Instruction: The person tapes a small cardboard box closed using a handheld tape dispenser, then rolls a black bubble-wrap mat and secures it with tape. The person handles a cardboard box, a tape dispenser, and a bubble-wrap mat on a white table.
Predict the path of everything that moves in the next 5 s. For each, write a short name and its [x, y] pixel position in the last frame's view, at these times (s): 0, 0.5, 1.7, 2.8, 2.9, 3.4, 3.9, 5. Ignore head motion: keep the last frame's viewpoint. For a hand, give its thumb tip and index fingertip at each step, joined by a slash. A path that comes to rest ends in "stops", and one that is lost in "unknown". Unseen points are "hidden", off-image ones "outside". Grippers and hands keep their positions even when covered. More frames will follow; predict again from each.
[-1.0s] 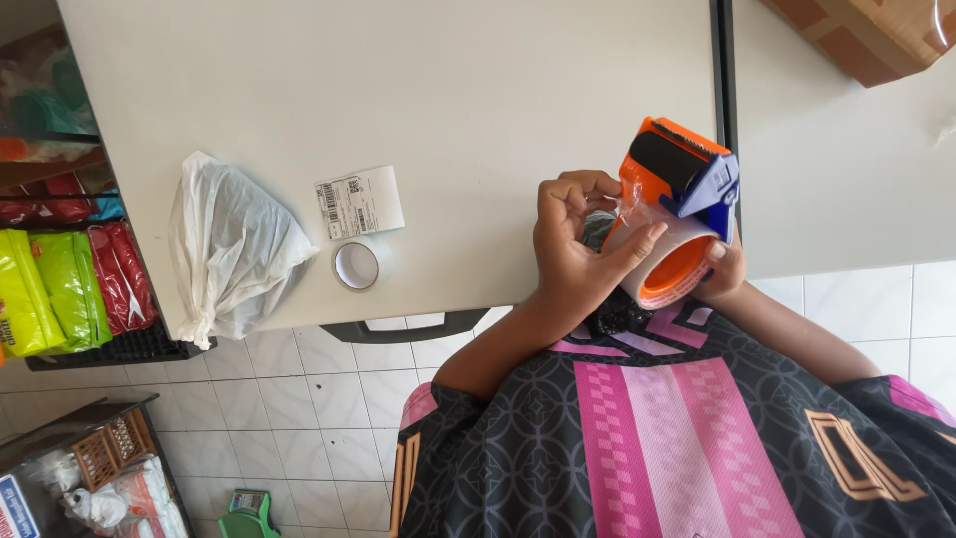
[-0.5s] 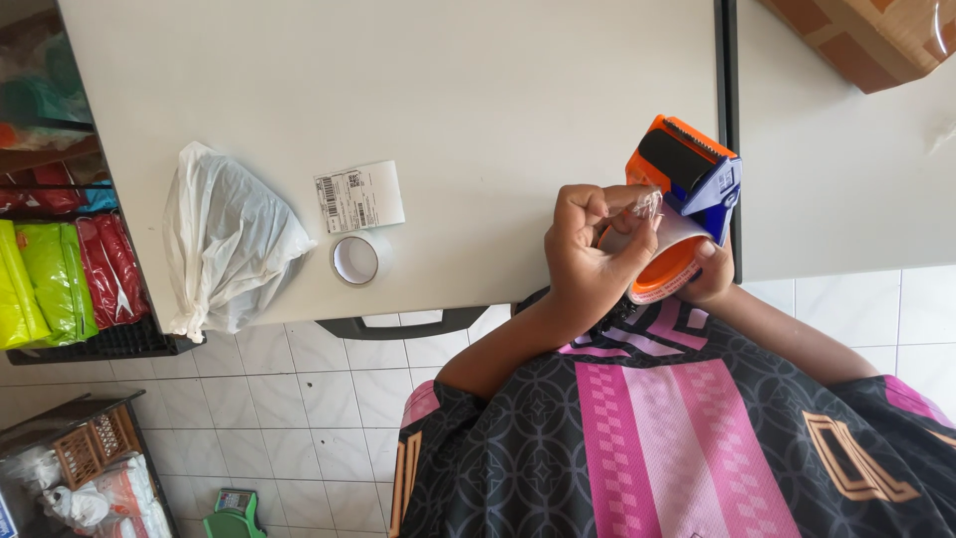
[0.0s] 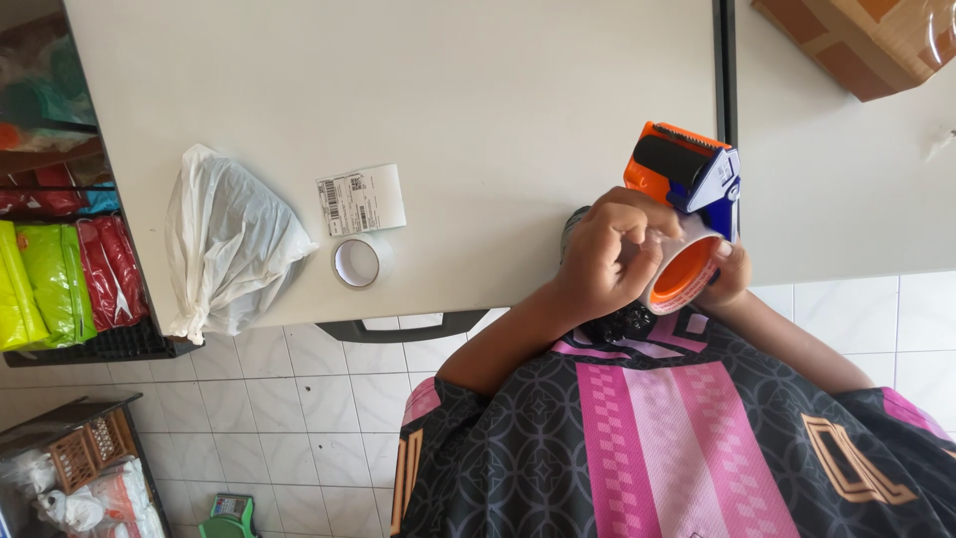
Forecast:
orange and blue tape dispenser: [681, 214] [691, 193] [517, 188] [565, 105] [566, 103] [551, 111] stops
crumpled scrap of clear tape: [647, 207] [652, 205] [418, 199] [570, 194] [580, 180] [563, 152] [596, 143] [656, 164]
left hand: [656, 229]/[638, 233] [654, 223]/[651, 199] [443, 194]/[443, 201] [573, 201]/[557, 205] [576, 188]/[568, 184] [556, 137]/[567, 146] [584, 149]/[603, 113] [654, 208]/[621, 135]
right hand: [722, 242]/[683, 234] [753, 210]/[705, 181] [565, 209]/[532, 197] [589, 125]/[579, 122] [584, 140]/[583, 134] [568, 141]/[586, 100] [598, 158]/[612, 118] [669, 153]/[675, 136]

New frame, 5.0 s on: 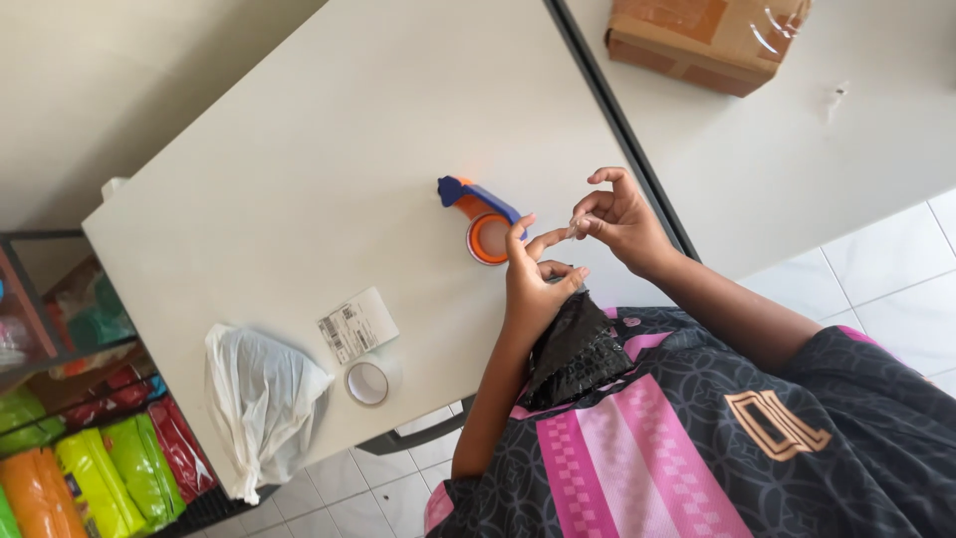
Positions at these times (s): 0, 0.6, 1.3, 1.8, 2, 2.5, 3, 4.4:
black bubble-wrap roll: [575, 351] [576, 335] [571, 338] [545, 330] [519, 321] [440, 389] [442, 397] [477, 373]
crumpled scrap of clear tape: [575, 229] [794, 136] [766, 164] stops
left hand: [583, 271]/[533, 219] [538, 280]/[542, 264] [554, 344]/[540, 311] [569, 328]/[506, 299] [536, 326]/[483, 297] [471, 376]/[429, 336] [464, 359]/[437, 338] [524, 351]/[475, 315]
right hand: [580, 218]/[579, 203] [786, 134]/[799, 135] [767, 177]/[749, 143] [553, 325]/[529, 288] [536, 317]/[524, 284] [470, 353]/[458, 348] [482, 365]/[417, 326] [525, 328]/[501, 330]

